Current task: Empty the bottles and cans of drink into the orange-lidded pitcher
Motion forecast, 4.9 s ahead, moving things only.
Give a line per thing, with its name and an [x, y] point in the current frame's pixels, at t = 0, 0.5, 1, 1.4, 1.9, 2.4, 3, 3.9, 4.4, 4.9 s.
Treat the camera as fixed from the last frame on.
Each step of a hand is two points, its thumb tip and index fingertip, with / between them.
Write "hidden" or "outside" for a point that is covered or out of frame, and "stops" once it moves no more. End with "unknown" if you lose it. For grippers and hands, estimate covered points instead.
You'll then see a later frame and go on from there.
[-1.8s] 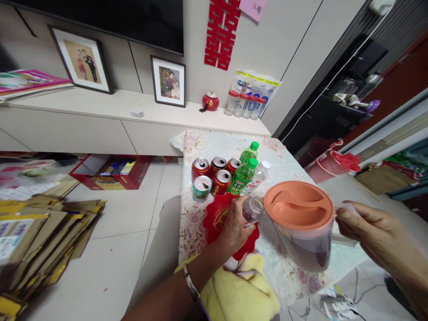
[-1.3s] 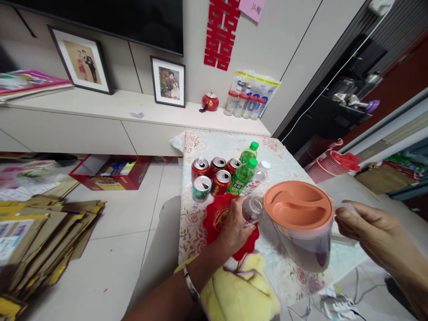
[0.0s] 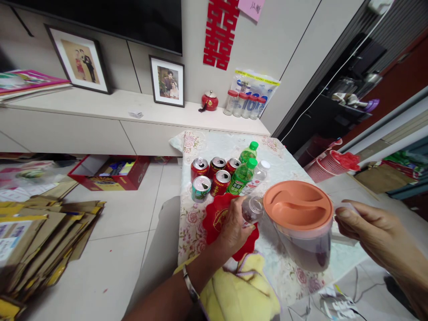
clear pitcher with orange lid: [300, 222] [300, 222] [300, 222] [300, 221] [300, 221] [300, 221] [322, 214] [307, 210] [307, 206] [307, 206]
white bottle cap: hidden hidden hidden hidden hidden hidden hidden hidden [297, 243] [277, 246]
right hand: [334, 210]/[347, 229] [332, 210]/[348, 229] [333, 209]/[348, 229] [333, 209]/[350, 229] [334, 209]/[349, 229] [334, 207]/[348, 229] [352, 207]/[364, 233] [321, 210]/[310, 210] [294, 242]/[298, 237] [273, 249]/[273, 236]

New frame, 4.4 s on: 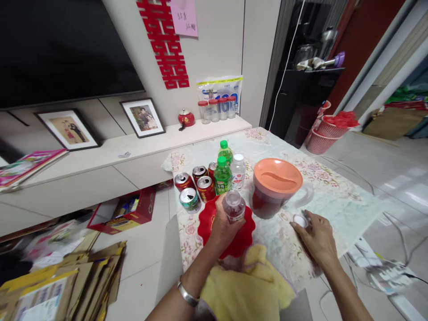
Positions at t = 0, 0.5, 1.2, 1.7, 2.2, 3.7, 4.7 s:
clear bottle with yellow and white label: [233, 208] [234, 208] [236, 207] [237, 206] [236, 207] [236, 207] [270, 207]
white bottle cap: [300, 220] [270, 230] [248, 195] [240, 197] [232, 199] [233, 196] [305, 175]
left hand: [241, 221]/[231, 197] [241, 220]/[229, 195] [242, 219]/[229, 194] [243, 220]/[230, 194] [243, 218]/[231, 194] [244, 217]/[229, 193] [229, 237]/[229, 218]
right hand: [294, 221]/[301, 214] [267, 234]/[266, 222] [256, 200]/[243, 193] [252, 196]/[240, 196] [237, 201]/[229, 201] [233, 199]/[238, 198] [284, 178]/[291, 180]

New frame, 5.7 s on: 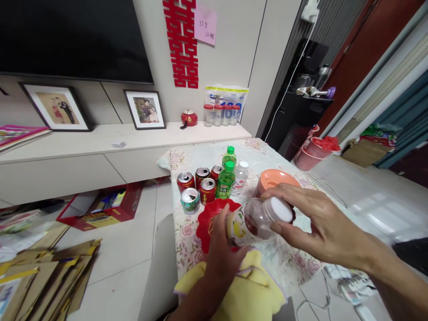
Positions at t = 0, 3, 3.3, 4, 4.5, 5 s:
clear bottle with yellow and white label: [253, 222] [290, 162] stops
white bottle cap: [280, 210] [298, 151] stops
clear bottle with pink and white label: [239, 178] [239, 176] [249, 159] [228, 219] stops
white bottle cap: [243, 164] [242, 165] [240, 174] [233, 208] [233, 205] [233, 201]
right hand: [274, 221]/[266, 211] [239, 173]/[242, 168] [260, 153]/[267, 154] [230, 216]/[235, 214] [237, 221]/[227, 216] [241, 216]/[226, 212]

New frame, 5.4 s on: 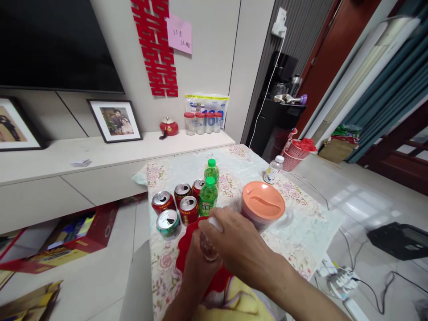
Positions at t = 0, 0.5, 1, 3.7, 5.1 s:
clear pitcher with orange lid: [261, 207] [261, 207] [259, 210] hidden [246, 233]
clear bottle with pink and white label: [209, 244] [211, 245] [212, 246] [218, 236] [218, 235]
white bottle cap: [213, 223] [239, 242] [261, 259] stops
left hand: [219, 249]/[209, 231] [218, 250]/[204, 229] [220, 251]/[206, 229] [223, 246]/[214, 222] [227, 245]/[215, 222]
right hand: [217, 236]/[204, 238] [262, 260]/[255, 252] [289, 217]/[283, 218] unknown

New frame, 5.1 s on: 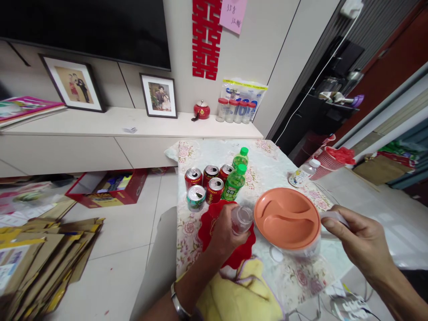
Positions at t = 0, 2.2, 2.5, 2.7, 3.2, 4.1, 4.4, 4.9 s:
right hand: [319, 218]/[325, 229] [319, 216]/[335, 232] [318, 216]/[334, 232] [317, 216]/[333, 231] [316, 217]/[331, 231] [315, 217]/[334, 232] stops

